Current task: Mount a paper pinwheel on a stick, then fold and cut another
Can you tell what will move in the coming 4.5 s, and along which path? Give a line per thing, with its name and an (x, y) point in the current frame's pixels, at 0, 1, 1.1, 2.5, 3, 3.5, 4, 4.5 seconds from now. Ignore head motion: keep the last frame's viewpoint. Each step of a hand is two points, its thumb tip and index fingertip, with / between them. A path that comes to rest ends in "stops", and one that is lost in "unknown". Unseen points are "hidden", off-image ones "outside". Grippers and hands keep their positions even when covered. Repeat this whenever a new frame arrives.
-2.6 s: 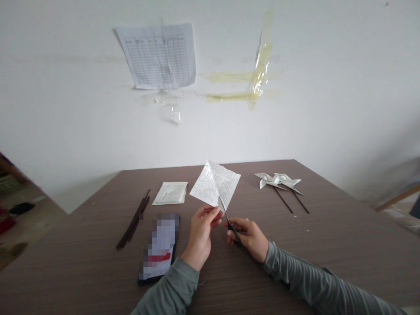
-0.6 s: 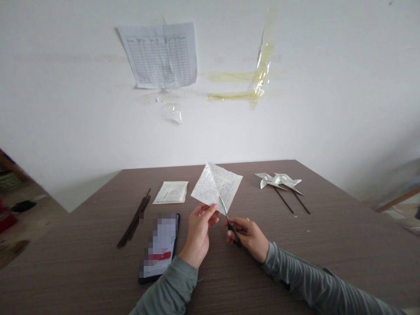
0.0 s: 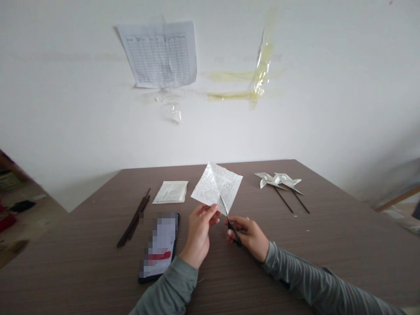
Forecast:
creased square of printed paper: (217, 187) (218, 188) (218, 188) (218, 189) (218, 189) (218, 189) (212, 186) (221, 196)
black-handled scissors: (230, 222) (230, 222) (230, 223) (230, 223) (230, 223) (230, 223) (231, 225) (252, 199)
left hand: (224, 204)/(214, 206) (225, 205)/(215, 208) (225, 206)/(215, 208) (226, 206)/(215, 208) (225, 206)/(216, 208) (225, 206)/(215, 208) (215, 204)/(208, 205) (221, 206)/(213, 207)
right hand: (217, 234)/(223, 230) (218, 230)/(222, 229) (217, 230)/(222, 229) (218, 230)/(224, 229) (218, 231)/(224, 229) (218, 231)/(224, 228) (224, 235)/(224, 230) (243, 200)/(244, 197)

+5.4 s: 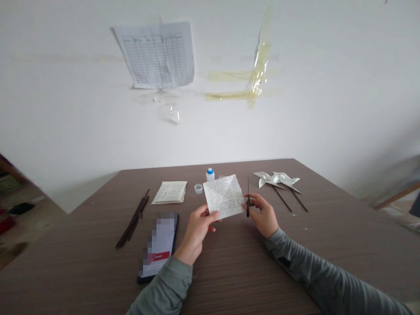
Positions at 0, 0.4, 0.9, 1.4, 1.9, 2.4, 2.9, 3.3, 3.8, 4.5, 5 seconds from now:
creased square of printed paper: (224, 197) (226, 201) (227, 197) (226, 198) (224, 196) (215, 190) (206, 187) (203, 187) stops
black-handled scissors: (248, 201) (246, 203) (247, 202) (244, 205) (243, 205) (240, 212) (235, 222) (231, 229) (230, 231) stops
left hand: (225, 214)/(218, 209) (219, 210)/(214, 210) (226, 210)/(219, 209) (223, 210)/(218, 211) (227, 216)/(224, 213) (222, 210)/(215, 207) (214, 204)/(206, 203) (214, 203)/(206, 203) stops
right hand: (240, 202)/(242, 198) (239, 206)/(240, 200) (236, 204)/(241, 199) (234, 207)/(240, 202) (234, 208)/(239, 202) (230, 213)/(232, 207) (223, 223)/(227, 226) (218, 232)/(224, 234) (217, 237)/(224, 239) stops

